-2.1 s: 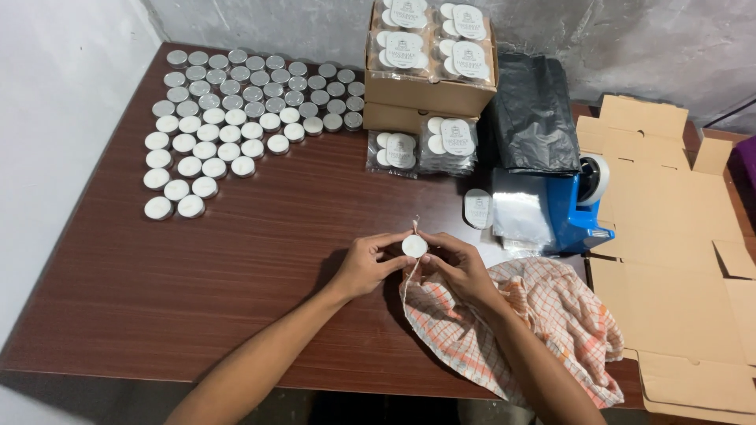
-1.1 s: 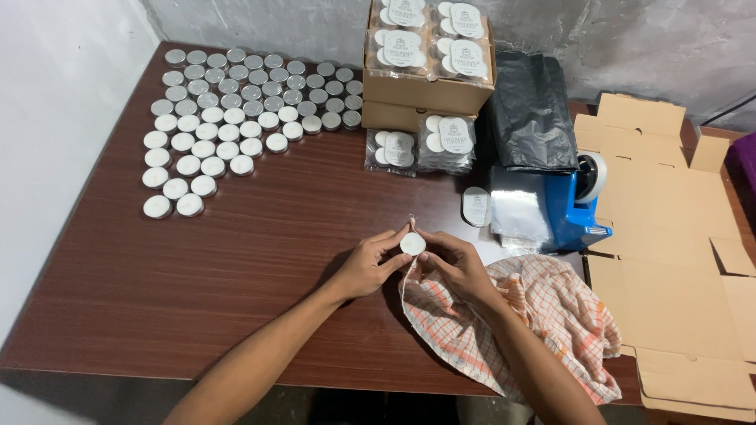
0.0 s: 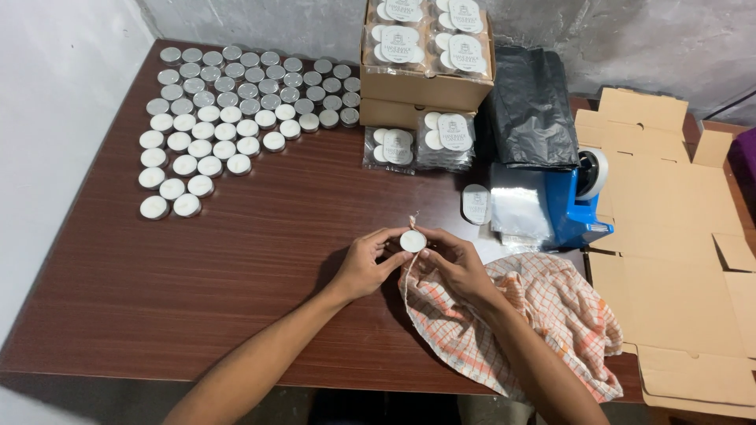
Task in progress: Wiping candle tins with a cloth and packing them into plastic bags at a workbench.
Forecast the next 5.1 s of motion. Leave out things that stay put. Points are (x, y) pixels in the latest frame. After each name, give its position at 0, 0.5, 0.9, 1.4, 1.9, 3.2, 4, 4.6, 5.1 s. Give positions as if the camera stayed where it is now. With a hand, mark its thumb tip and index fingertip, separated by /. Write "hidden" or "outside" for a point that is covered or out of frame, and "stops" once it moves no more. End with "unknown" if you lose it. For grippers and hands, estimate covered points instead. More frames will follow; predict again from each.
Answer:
right hand: (412, 256)/(405, 230) (422, 253)/(419, 242) (413, 257)/(409, 237) (421, 254)/(418, 242) (418, 250)/(415, 222) (417, 254)/(414, 236) (417, 256)/(413, 234) (420, 252)/(416, 239) (423, 250)/(419, 241)

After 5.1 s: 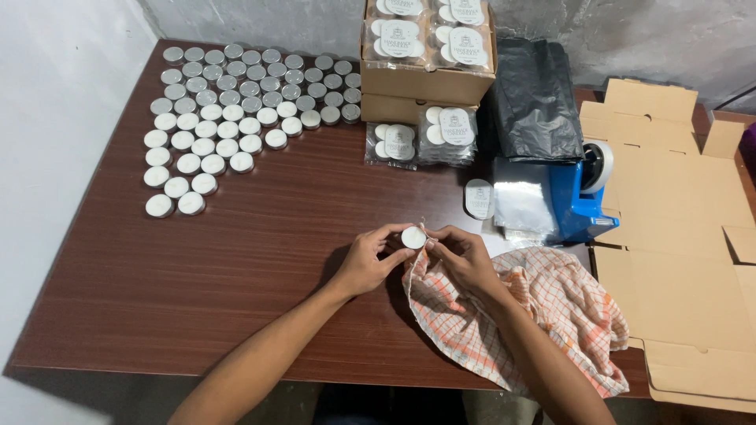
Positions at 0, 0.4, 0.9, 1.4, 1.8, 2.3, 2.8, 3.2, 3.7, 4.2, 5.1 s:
right hand: (425, 246)/(420, 236) (419, 251)/(415, 231) (423, 241)/(415, 217) (420, 249)/(416, 218) (424, 245)/(419, 234) (420, 251)/(417, 237) (419, 247)/(416, 228) (414, 253)/(411, 231) (420, 247)/(417, 234) (425, 245)/(420, 237) (420, 251)/(413, 225)

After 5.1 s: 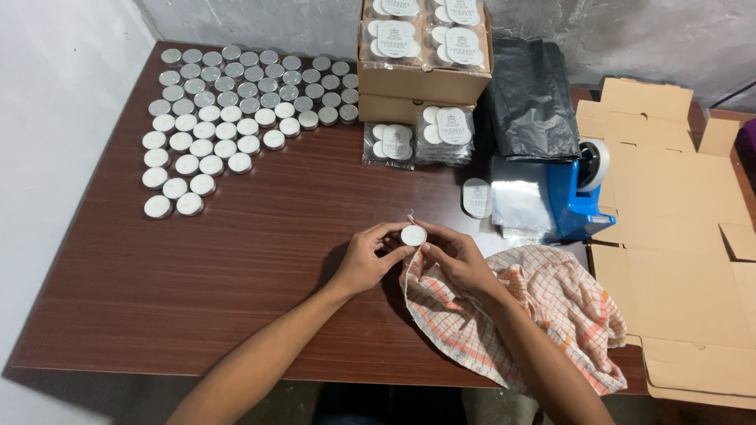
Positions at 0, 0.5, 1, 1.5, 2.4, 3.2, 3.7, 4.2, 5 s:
right hand: (419, 250)/(412, 224) (423, 243)/(417, 234) (416, 252)/(410, 230) (424, 245)/(419, 237) (422, 243)/(416, 235) (418, 250)/(414, 235) (421, 245)/(417, 236) (424, 244)/(422, 239) (424, 248)/(415, 233)

